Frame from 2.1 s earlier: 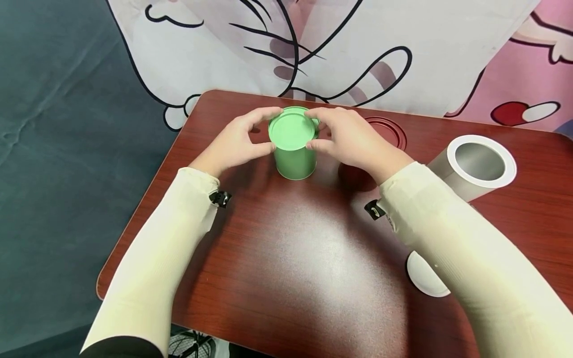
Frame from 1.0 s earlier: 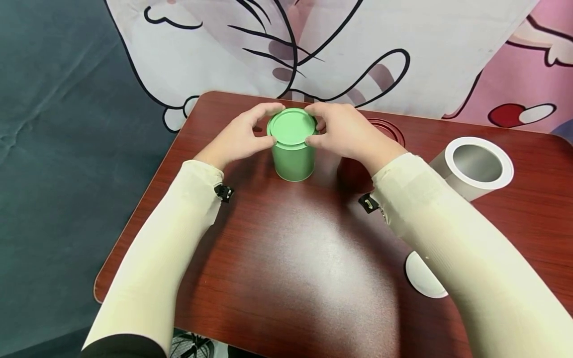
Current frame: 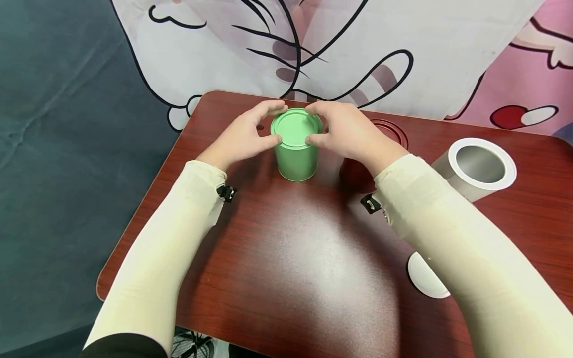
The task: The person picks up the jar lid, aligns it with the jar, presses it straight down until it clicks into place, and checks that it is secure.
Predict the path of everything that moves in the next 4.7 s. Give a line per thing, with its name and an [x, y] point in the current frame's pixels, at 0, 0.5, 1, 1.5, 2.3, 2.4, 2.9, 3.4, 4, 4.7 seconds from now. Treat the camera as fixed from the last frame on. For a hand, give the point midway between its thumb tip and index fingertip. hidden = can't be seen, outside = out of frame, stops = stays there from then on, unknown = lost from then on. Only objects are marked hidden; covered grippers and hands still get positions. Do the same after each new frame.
left hand: [283, 120] [283, 122] [279, 130] [278, 141] [275, 159] [276, 160] [285, 176] [307, 187] [333, 205] [360, 225]
right hand: [307, 126] [307, 128] [314, 137] [319, 148] [334, 174] [337, 176] [350, 188] [363, 200] [379, 217] [399, 238]

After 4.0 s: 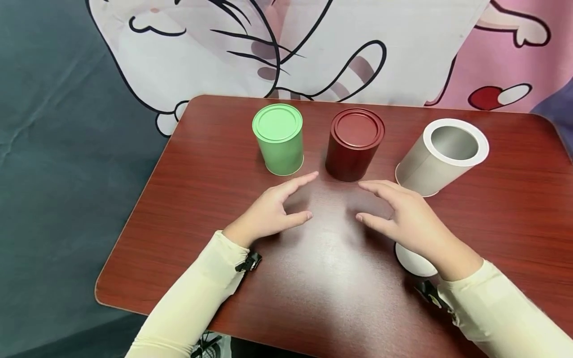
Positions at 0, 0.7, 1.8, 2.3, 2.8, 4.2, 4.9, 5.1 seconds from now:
left hand: [314, 194] [342, 212] [372, 236] [383, 242] [392, 242] [409, 244] stops
right hand: [358, 202] [380, 221] [407, 249] [414, 257] [428, 261] stops

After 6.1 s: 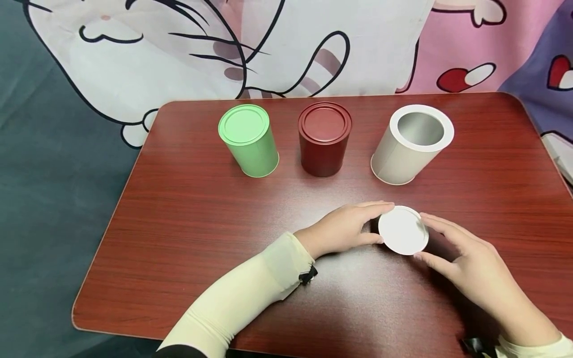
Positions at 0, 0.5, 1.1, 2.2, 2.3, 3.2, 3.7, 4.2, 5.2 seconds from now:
white round jar lid: [403, 230] [409, 223] [411, 211] [422, 179] [423, 178] [426, 159] [425, 149] [425, 138] [425, 128]
left hand: [390, 223] [393, 217] [397, 207] [406, 175] [407, 173] [412, 156] [413, 146] [414, 136] [415, 124]
right hand: [420, 240] [424, 232] [431, 221] [442, 192] [442, 190] [447, 165] [446, 156] [445, 144] [443, 130]

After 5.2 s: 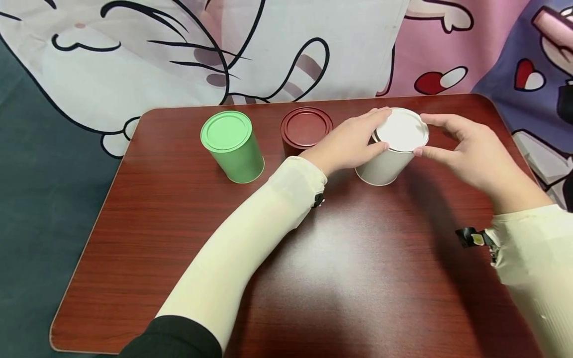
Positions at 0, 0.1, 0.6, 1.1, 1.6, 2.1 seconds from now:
left hand: [392, 127] [392, 125] [390, 123] [389, 123] [386, 127] [377, 153]
right hand: [418, 131] [419, 131] [417, 128] [417, 129] [421, 132] [419, 156]

